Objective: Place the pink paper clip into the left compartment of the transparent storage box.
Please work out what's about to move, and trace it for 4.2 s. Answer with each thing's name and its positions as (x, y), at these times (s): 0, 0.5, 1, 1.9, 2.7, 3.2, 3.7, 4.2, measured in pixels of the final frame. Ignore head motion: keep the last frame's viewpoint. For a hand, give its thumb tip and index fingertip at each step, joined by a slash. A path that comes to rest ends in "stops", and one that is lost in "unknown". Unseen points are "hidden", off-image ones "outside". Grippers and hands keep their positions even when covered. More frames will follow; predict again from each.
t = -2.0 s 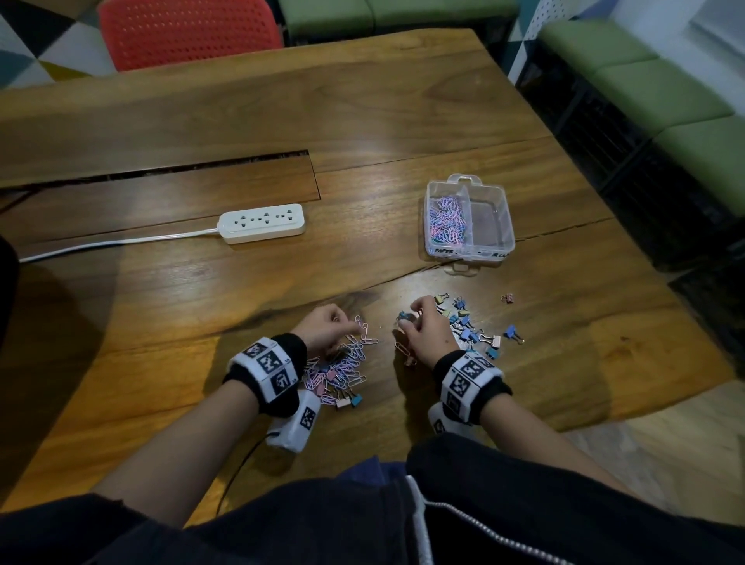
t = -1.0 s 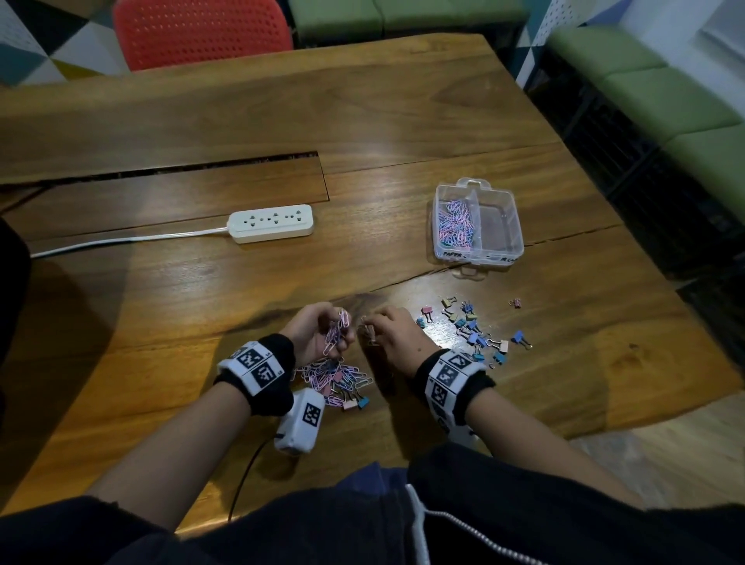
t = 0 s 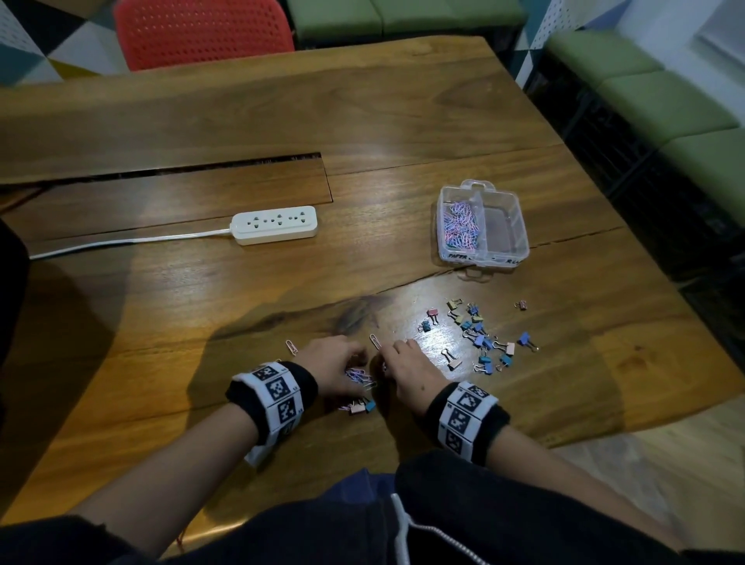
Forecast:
pink binder clip: hidden hidden (352, 338) (382, 318) stops
left hand: (368, 386)/(365, 355) (377, 351)/(364, 352) (361, 315)/(357, 331) (342, 314)/(340, 321) (368, 371)/(352, 351) (355, 327)/(350, 339) (300, 319)/(299, 332) (309, 360)/(295, 366)
right hand: (389, 371)/(377, 350) (399, 345)/(393, 345) (400, 332)/(392, 342) (391, 348)/(397, 353) (403, 381)/(407, 364) (407, 352)/(411, 355) (385, 367)/(394, 360) (393, 361)/(394, 363)

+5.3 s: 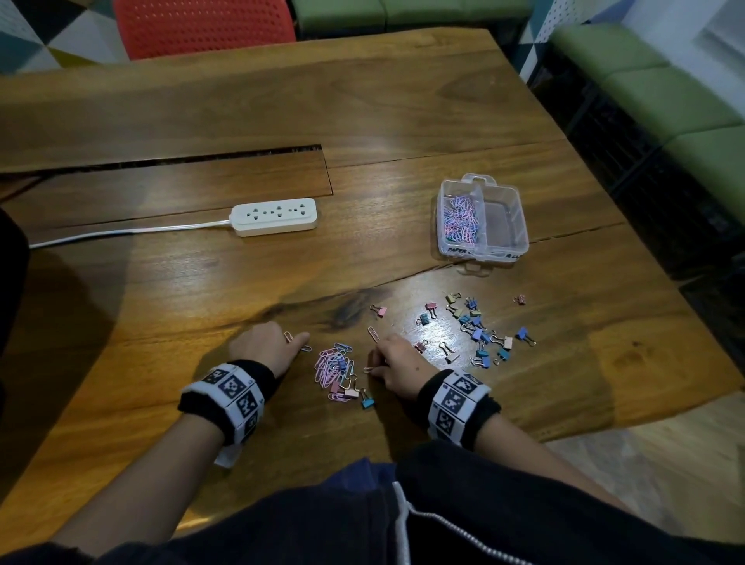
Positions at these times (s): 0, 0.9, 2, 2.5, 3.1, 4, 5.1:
bunch of pastel paper clips: hidden (301, 346) (330, 338) (351, 318) (375, 295) (470, 212) hidden
left hand: (306, 328)/(279, 353) (317, 328)/(310, 328) (339, 332)/(332, 324) (358, 343)/(356, 334) (386, 280)/(388, 286) (468, 180)/(482, 198) (371, 364)/(370, 358)
right hand: (371, 369)/(374, 368) (347, 343)/(375, 321) (380, 311)/(386, 326) (373, 337)/(373, 333) (487, 269)/(477, 253) (500, 293)/(498, 289) (409, 372)/(405, 367)

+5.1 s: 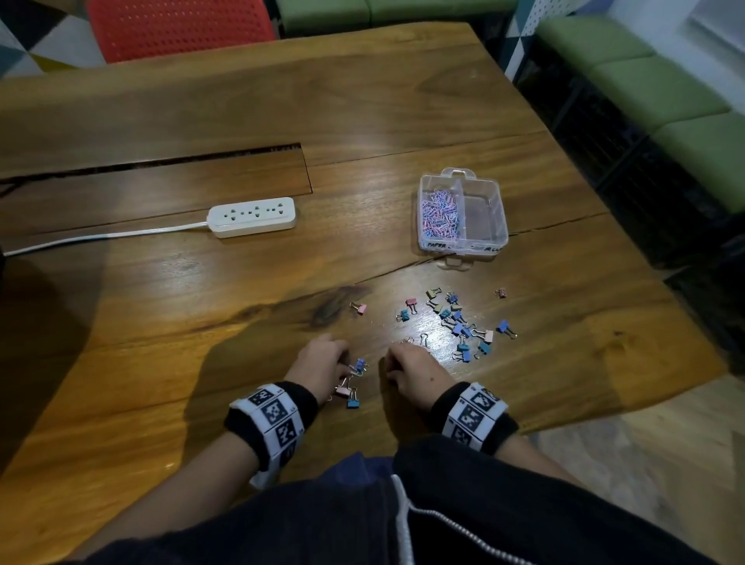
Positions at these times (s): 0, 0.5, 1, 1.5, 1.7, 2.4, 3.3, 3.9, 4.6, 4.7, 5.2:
bunch of pastel paper clips: (329, 376) (329, 376) (328, 377) hidden hidden hidden (304, 345) hidden hidden hidden (334, 338)
beige binder clip: (342, 391) (342, 391) (342, 391) (367, 382) (380, 378) stops
left hand: (350, 362)/(350, 356) (325, 327)/(336, 328) (328, 403)/(328, 362) (336, 370)/(328, 370) (331, 338)/(329, 350) (323, 347)/(308, 359) (319, 342)/(305, 341) (312, 380)/(306, 368) (321, 368)/(316, 364) (322, 366)/(317, 369) (345, 312)/(356, 320)
right hand: (388, 369)/(384, 364) (386, 360)/(369, 350) (371, 365)/(363, 372) (364, 389)/(375, 363) (377, 371)/(374, 351) (356, 360)/(362, 348) (380, 323)/(378, 330) (363, 352)/(364, 350) (341, 364)/(344, 351) (341, 363)/(348, 352) (426, 330)/(422, 325)

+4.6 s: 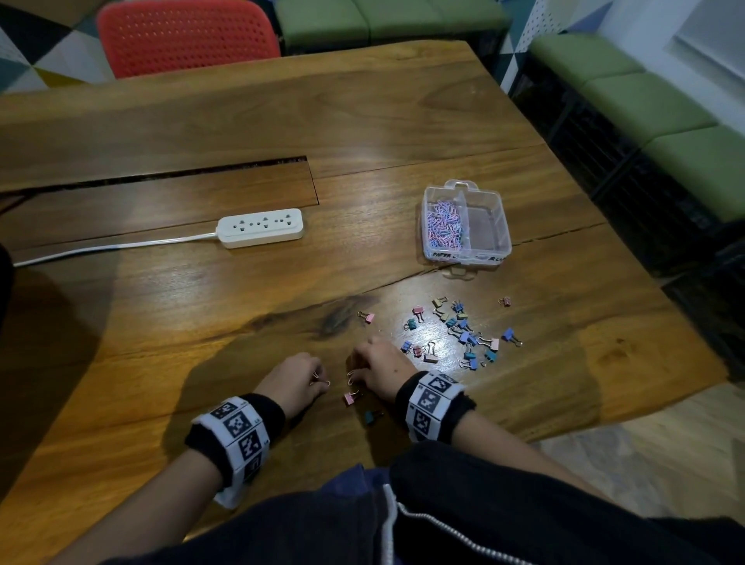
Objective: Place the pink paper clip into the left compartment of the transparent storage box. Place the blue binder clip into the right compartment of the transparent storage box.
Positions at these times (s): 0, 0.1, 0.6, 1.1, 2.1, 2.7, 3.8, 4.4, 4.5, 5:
bunch of pastel paper clips: hidden hidden (345, 346) (451, 218) hidden hidden hidden hidden hidden hidden
left hand: (331, 377)/(325, 373) (332, 374)/(327, 378) (355, 321)/(366, 329) (458, 188)/(461, 210) (394, 373)/(397, 328) (425, 366)/(421, 330) (447, 334)/(451, 334) (478, 263)/(478, 258) (491, 240)/(490, 236) (507, 243)/(511, 249)
right hand: (350, 372)/(353, 359) (350, 372)/(357, 361) (435, 339)/(431, 334) (509, 285)/(512, 290) (507, 324)/(488, 304) (473, 346)/(463, 316) (479, 326)/(470, 312) (483, 326)/(479, 305) (477, 333)/(474, 304) (502, 331)/(500, 324)

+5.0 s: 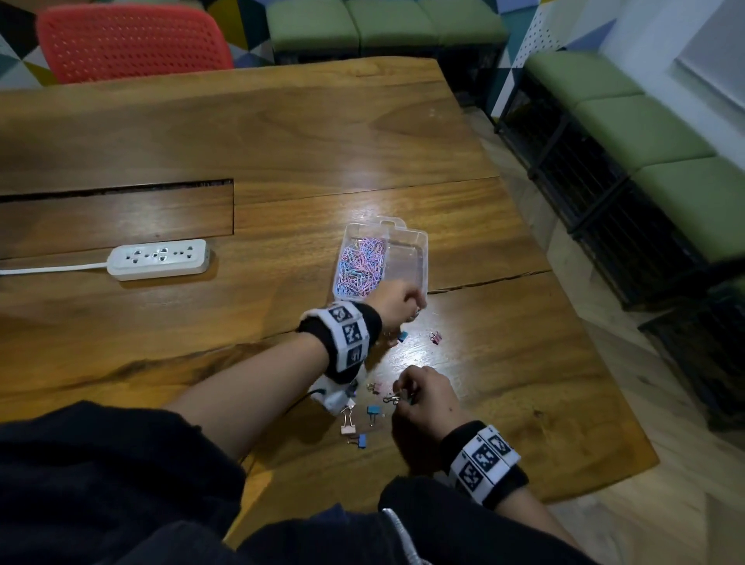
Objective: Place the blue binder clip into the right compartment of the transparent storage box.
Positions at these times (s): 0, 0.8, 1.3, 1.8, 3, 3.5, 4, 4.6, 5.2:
small blue binder clip: hidden hidden hidden hidden (368, 338) (368, 338) (377, 359) (388, 385) (400, 326)
left hand: (413, 298)/(421, 302) (386, 367)/(390, 362) (406, 289)/(408, 273) (338, 370)/(357, 349) (359, 319)/(366, 305) (321, 391)/(340, 372) (323, 410)/(325, 408) (373, 331)/(376, 325) (370, 333)/(383, 318)
right hand: (402, 396)/(397, 389) (410, 288)/(415, 279) (412, 374)/(409, 331) (363, 353)/(352, 330) (426, 389)/(416, 385) (405, 299)/(400, 284) (355, 379)/(352, 346) (386, 384)/(374, 376) (415, 393)/(410, 388)

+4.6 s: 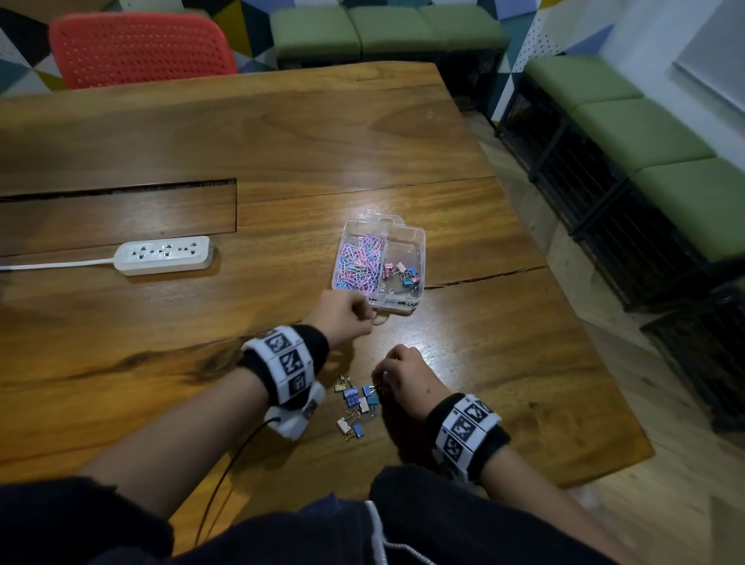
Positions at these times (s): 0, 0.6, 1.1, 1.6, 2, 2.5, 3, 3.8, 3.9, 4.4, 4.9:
small blue binder clip: (385, 375) (396, 318) (406, 269) hidden hidden hidden hidden hidden hidden hidden hidden
lavender binder clip: (350, 394) (350, 394) (345, 388) (340, 382) (336, 378) hidden hidden hidden hidden hidden hidden
beige binder clip: (363, 404) (363, 404) (363, 404) (363, 404) (363, 404) (363, 404) (370, 417) (370, 414) (370, 414) (366, 411) (387, 415)
left hand: (370, 322)/(373, 316) (367, 324)/(380, 311) (352, 399)/(379, 375) (356, 400)/(368, 380) (338, 371)/(348, 374) (348, 430)/(367, 385) (360, 404)/(364, 397) (405, 266)/(404, 242) (389, 278)/(398, 263) (341, 407)/(357, 390) (363, 436)/(370, 428)
right hand: (383, 375)/(371, 368) (412, 384)/(407, 380) (406, 281)/(402, 260) (385, 412)/(355, 382) (386, 410)/(375, 394) (380, 419)/(374, 409) (389, 410)/(375, 403) (411, 264)/(407, 263) (408, 262)/(403, 256) (366, 417)/(363, 405) (393, 421)/(388, 413)

